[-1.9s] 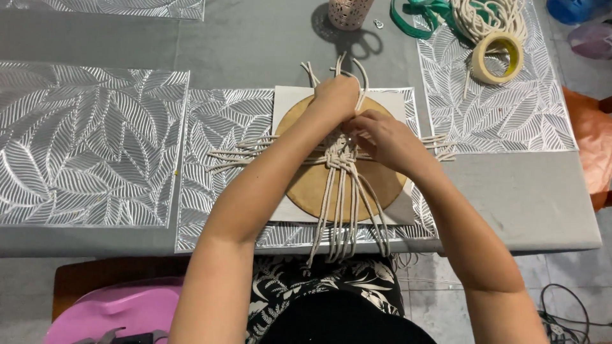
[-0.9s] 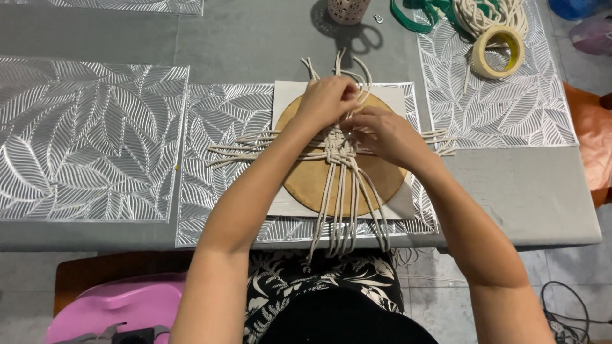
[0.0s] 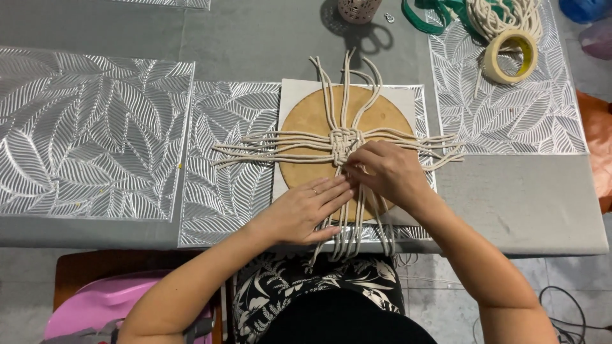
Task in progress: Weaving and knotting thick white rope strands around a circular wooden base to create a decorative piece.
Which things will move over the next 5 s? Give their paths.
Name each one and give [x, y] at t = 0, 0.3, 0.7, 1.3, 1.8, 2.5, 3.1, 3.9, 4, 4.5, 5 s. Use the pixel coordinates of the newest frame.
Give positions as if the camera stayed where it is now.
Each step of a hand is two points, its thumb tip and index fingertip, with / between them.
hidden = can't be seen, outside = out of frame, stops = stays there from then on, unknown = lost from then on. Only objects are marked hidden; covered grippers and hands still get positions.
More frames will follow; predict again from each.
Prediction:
left hand: [341, 232]/[356, 192] [340, 235]/[355, 192] [324, 174]/[344, 147] [325, 122]/[341, 97] [285, 224]/[262, 186] [262, 225]/[241, 182] [308, 180]/[309, 163] [310, 157]/[310, 161] [309, 156]/[309, 161] [327, 156]/[326, 155] [326, 156]/[324, 157]
right hand: [349, 169]/[351, 163] [348, 163]/[347, 159] [357, 137]/[354, 126] [378, 120]/[362, 114] [402, 113]/[393, 99] [421, 179]/[413, 167] [357, 253]/[359, 231] [381, 188]/[382, 191] [392, 182]/[397, 188] [360, 166]/[367, 164] [363, 178]/[355, 173]

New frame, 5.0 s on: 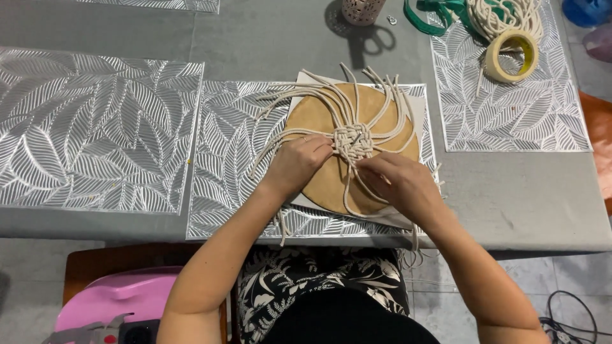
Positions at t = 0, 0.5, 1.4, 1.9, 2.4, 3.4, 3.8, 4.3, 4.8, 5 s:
left hand: [330, 152]/[328, 153] [354, 173]/[341, 169] [359, 168]/[347, 171] [360, 160]/[348, 167] [297, 194]/[285, 196] [335, 171]/[337, 167] [332, 168]/[335, 165] [369, 163]/[363, 164] [355, 170]/[363, 159] [355, 177]/[363, 158]
right hand: [366, 171]/[358, 166] [367, 181]/[365, 182] [375, 184]/[371, 189] [363, 186]/[369, 187] [364, 180]/[367, 180] [362, 167]/[365, 161] [378, 180]/[372, 179] stops

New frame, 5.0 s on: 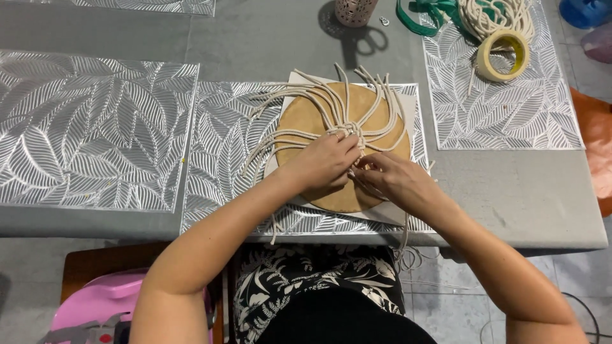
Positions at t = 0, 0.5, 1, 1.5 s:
left hand: [345, 173]/[353, 155] [354, 153]/[346, 150] [334, 210]/[338, 210] [346, 174]/[339, 165]
right hand: [367, 179]/[362, 177] [367, 178]/[361, 176] [362, 180]/[361, 176] [353, 166]/[360, 157]

